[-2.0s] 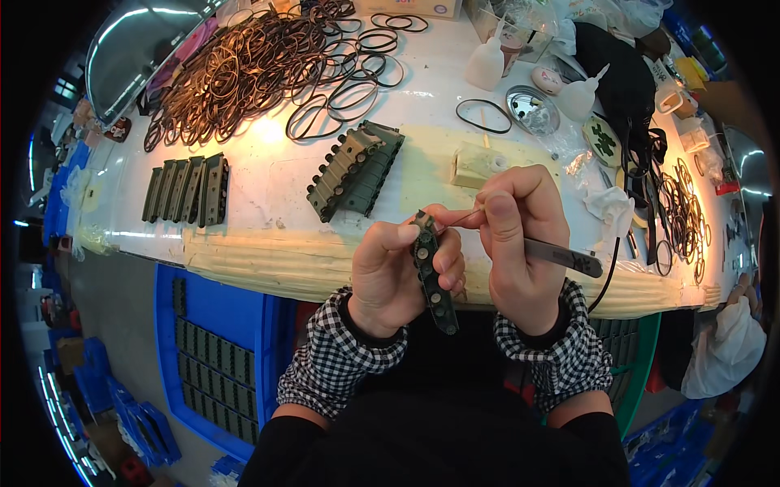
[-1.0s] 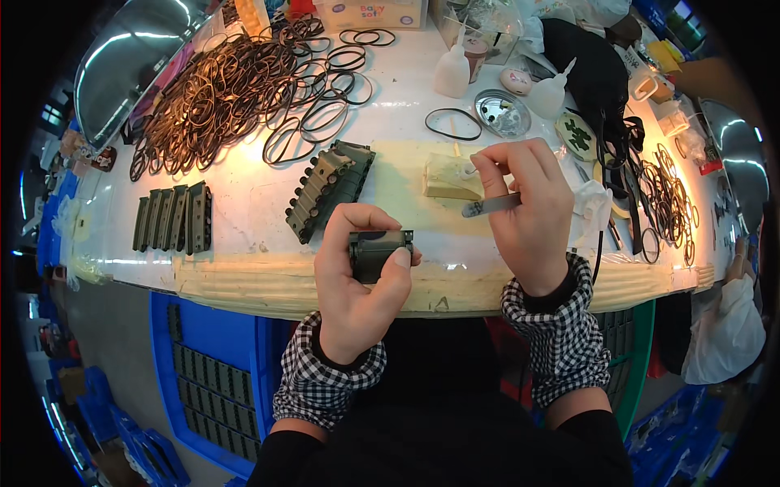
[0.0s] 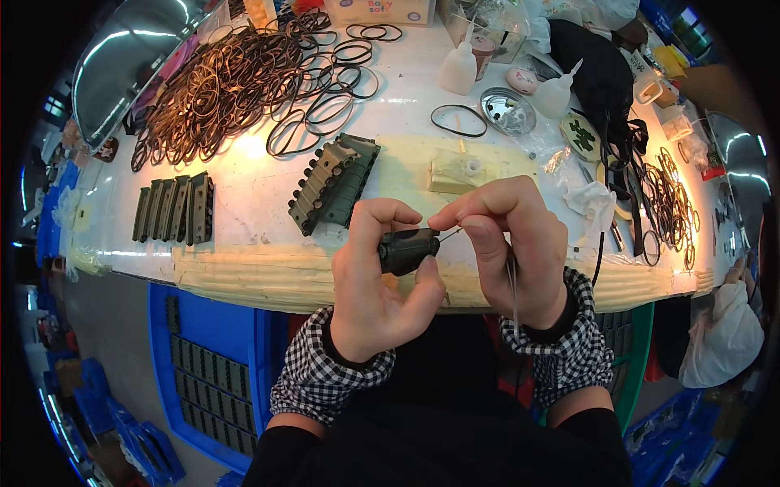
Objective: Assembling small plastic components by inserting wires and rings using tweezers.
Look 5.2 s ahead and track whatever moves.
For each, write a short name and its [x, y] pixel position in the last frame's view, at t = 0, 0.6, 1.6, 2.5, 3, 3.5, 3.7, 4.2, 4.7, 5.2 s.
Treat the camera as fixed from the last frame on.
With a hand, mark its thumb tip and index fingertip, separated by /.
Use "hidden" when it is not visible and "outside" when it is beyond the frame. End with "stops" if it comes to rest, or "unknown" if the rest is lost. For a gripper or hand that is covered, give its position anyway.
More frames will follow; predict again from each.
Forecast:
dark green toy tank chassis: [408, 250] [381, 252] [376, 256] [374, 262] [394, 269] [404, 276] [403, 278] [416, 287] stops
metal tweezers: [513, 282] [498, 191] [487, 270] [482, 276] [529, 194] [507, 198] [555, 227] [536, 249] stops
thin wire applicator pin: [452, 234] [482, 159] [461, 149] [461, 149] [461, 149] [468, 158] [476, 167] [435, 230] stops
left hand: [428, 263]/[409, 215] [370, 239]/[387, 211] [398, 258]/[388, 237] [399, 267]/[388, 244] [364, 231]/[387, 230] [366, 230]/[396, 235] [371, 235]/[399, 236] [384, 241]/[425, 239] [382, 238]/[427, 237] [383, 238]/[416, 247]
right hand: [466, 220]/[468, 210] [496, 147]/[504, 148] [418, 265]/[417, 235] [415, 271]/[413, 248] [489, 159]/[492, 143] [480, 166]/[491, 162] [489, 176]/[501, 171] [464, 207]/[453, 204] [469, 199]/[462, 201] [469, 202]/[461, 203]

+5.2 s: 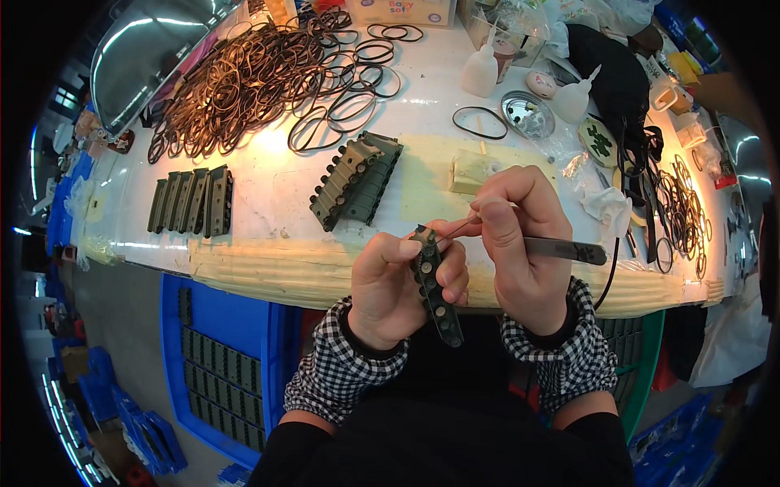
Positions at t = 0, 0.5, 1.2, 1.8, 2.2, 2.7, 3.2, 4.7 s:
dark green toy tank chassis: [435, 285] [411, 276] [326, 256] [313, 265] [316, 290] [356, 327] [380, 340] [397, 273]
metal tweezers: [556, 248] [539, 196] [299, 136] [246, 82] [467, 204] [563, 265] [582, 237] [588, 252]
thin wire applicator pin: [459, 228] [506, 163] hidden hidden hidden [510, 169] stops
black rubber track ring: hidden hidden hidden hidden [350, 212] [428, 270] [461, 272] [491, 215]
left hand: [405, 236]/[436, 246] [378, 240]/[402, 241] [282, 232]/[303, 222] [278, 243]/[300, 242] [272, 280]/[316, 232] [291, 310]/[385, 228] [334, 340]/[424, 263] [347, 250]/[389, 212]
right hand: [491, 203]/[483, 204] [521, 152]/[528, 150] [312, 111]/[305, 103] [266, 81]/[264, 74] [394, 190]/[359, 152] [496, 258]/[459, 259] [508, 237]/[475, 241] [518, 234]/[497, 218]

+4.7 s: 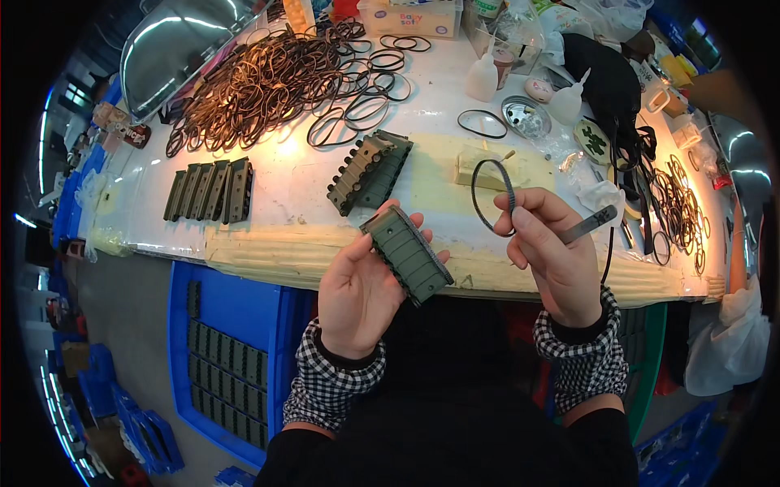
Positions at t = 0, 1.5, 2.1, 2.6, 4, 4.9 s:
dark green toy tank chassis: [407, 254] [407, 235] [394, 234] [395, 225] [411, 257] [430, 263]
metal tweezers: [581, 228] [493, 230] [466, 240] [431, 315] [479, 267] [491, 293]
black rubber track ring: [492, 197] [437, 210] [424, 203] [418, 201] [434, 246] [453, 267]
left hand: [362, 231]/[400, 200] [425, 246]/[371, 193] [405, 244]/[361, 190] [373, 223]/[382, 183] [414, 236]/[424, 196] [423, 239]/[450, 233]
right hand: [516, 213]/[497, 201] [434, 232]/[440, 233] [424, 237]/[434, 237] [407, 259]/[410, 246] [440, 229]/[435, 195] [453, 243]/[452, 226]

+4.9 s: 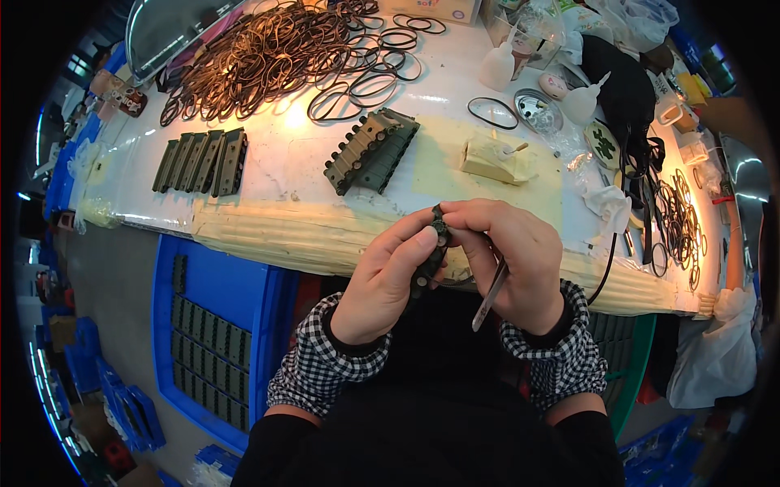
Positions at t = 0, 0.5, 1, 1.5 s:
metal tweezers: [492, 290] [518, 278] [506, 296] [493, 314]
left hand: [425, 226]/[452, 222] [433, 239]/[455, 212] [447, 252]/[459, 217] [449, 253]/[463, 218]

